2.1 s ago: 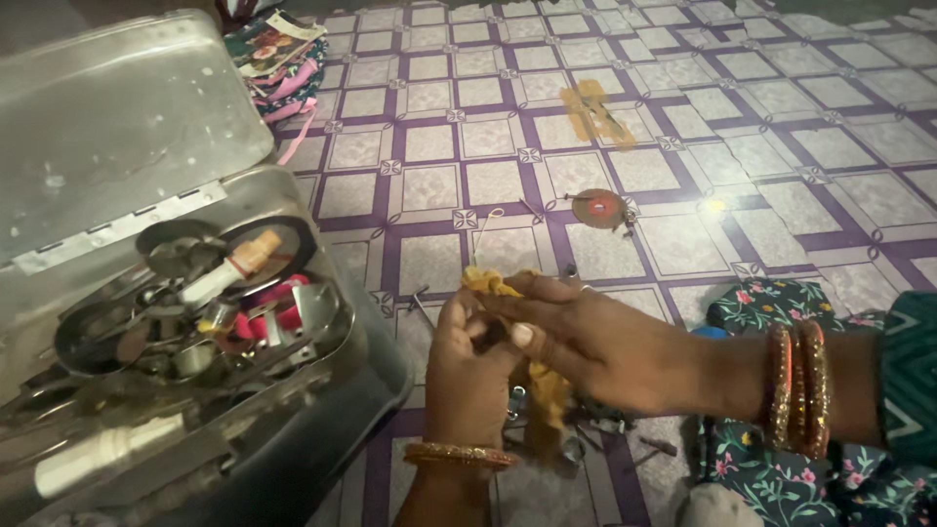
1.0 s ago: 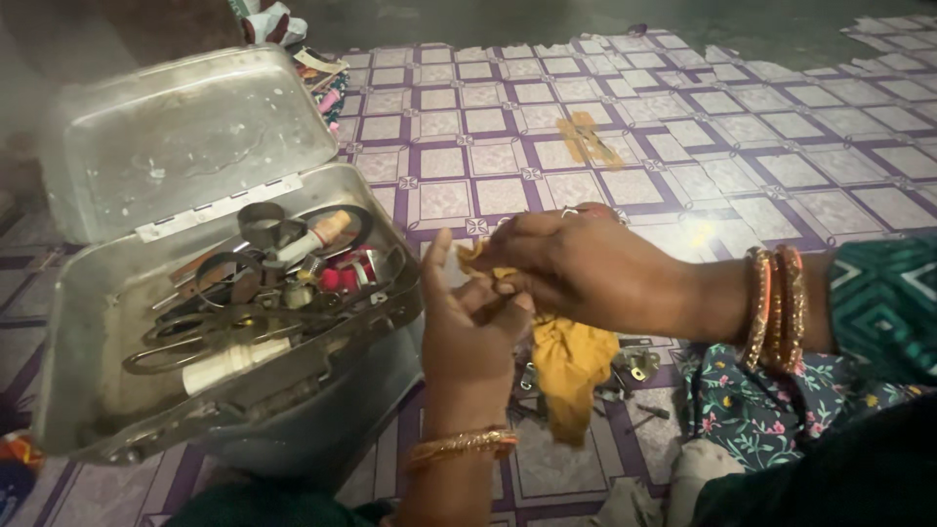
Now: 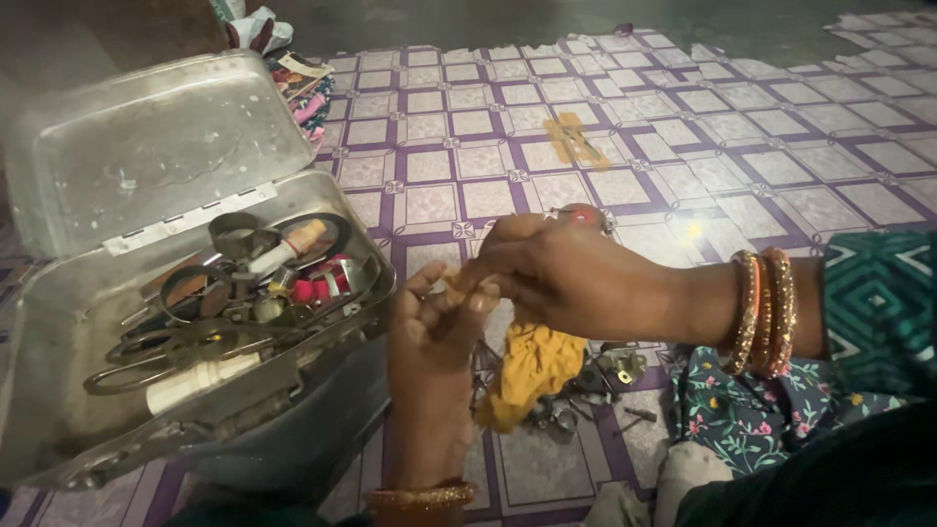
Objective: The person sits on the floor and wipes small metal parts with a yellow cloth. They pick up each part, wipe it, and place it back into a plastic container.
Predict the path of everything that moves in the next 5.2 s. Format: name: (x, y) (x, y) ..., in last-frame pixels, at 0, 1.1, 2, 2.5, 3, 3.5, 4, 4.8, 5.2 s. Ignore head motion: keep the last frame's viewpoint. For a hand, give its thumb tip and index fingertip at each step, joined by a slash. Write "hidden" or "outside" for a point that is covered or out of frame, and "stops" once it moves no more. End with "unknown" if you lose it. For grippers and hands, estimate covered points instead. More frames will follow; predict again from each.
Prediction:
yellow cloth: (536, 359) (559, 368) (548, 356) (541, 338) (501, 356) (527, 350) (531, 329) (538, 351) (493, 362)
small metal part with a hole: hidden (493, 288) (453, 291) hidden hidden hidden hidden (510, 308) hidden
left hand: (483, 289)/(444, 261) (486, 295)/(464, 251) (463, 297)/(436, 275) (490, 311)/(470, 286) (463, 300)/(460, 281) (470, 314)/(467, 291) (458, 293)/(470, 281) (479, 304)/(483, 279) (457, 310)/(444, 288)
right hand: (495, 291)/(459, 281) (489, 265)/(508, 276) (483, 305)/(476, 289) (490, 241)/(508, 247) (483, 318)/(461, 283) (520, 297)/(481, 306) (504, 272)/(471, 250) (502, 233)/(512, 249) (497, 341)/(453, 290)

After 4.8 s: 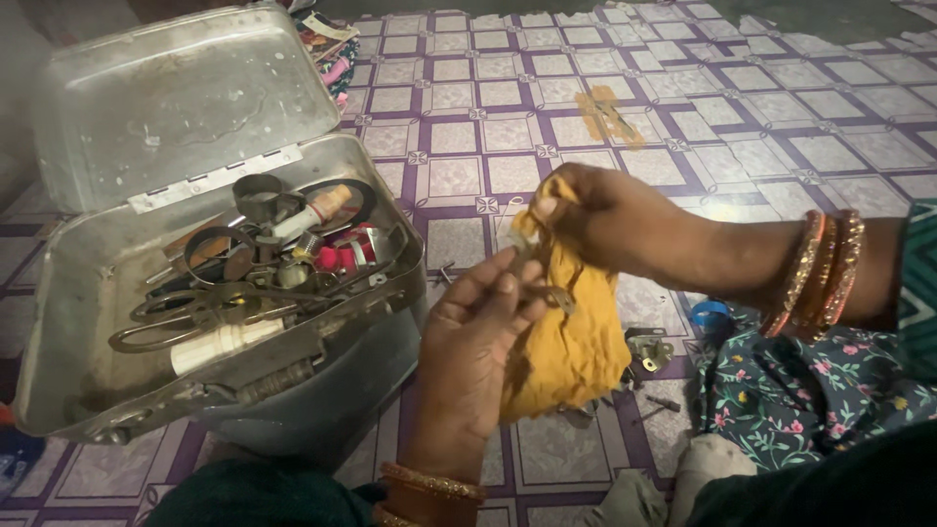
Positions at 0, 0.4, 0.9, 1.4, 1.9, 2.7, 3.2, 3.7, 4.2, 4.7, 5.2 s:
yellow cloth: (568, 334) (521, 342) (542, 371) (521, 343) (544, 339) (561, 359) (547, 363) (516, 332) (558, 358) (560, 333) (541, 313)
small metal part with a hole: (542, 287) hidden hidden hidden hidden (477, 273) (446, 273) (471, 275) (532, 308) (526, 280) (515, 276)
left hand: (510, 281)/(513, 255) (484, 287)/(471, 264) (460, 275)/(458, 269) (465, 283)/(466, 269) (479, 276)/(471, 256) (494, 265)/(506, 260) (450, 270)/(469, 268) (486, 289)/(500, 275) (540, 294)/(519, 254) (524, 293)/(516, 265) (502, 289)/(497, 271)
right hand: (536, 208)/(544, 226) (526, 321)/(482, 266) (559, 300)/(472, 285) (556, 304)/(522, 293) (526, 277)/(475, 254) (523, 253)/(512, 248) (520, 287)/(505, 278) (495, 289)/(461, 247) (518, 308)/(505, 255) (525, 266)/(514, 218) (517, 283)/(496, 248)

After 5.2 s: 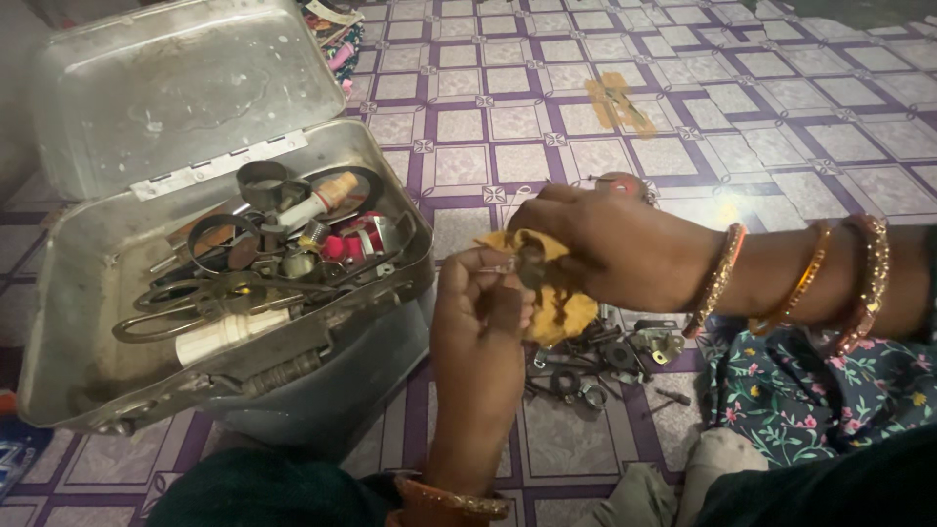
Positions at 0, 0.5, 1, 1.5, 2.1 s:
yellow cloth: (556, 305) (565, 333) (576, 322) (583, 300) (536, 351)
small metal part with a hole: (530, 266) (527, 269) (524, 243) (513, 257) hidden
left hand: (516, 280)/(512, 261) (508, 275)/(498, 258) (503, 265)/(500, 261) (500, 277)/(515, 278) (527, 295)/(537, 288)
right hand: (532, 274)/(510, 237) (535, 253)/(525, 236) (545, 234)/(531, 208) (570, 261)/(543, 235) (498, 324)/(454, 281)

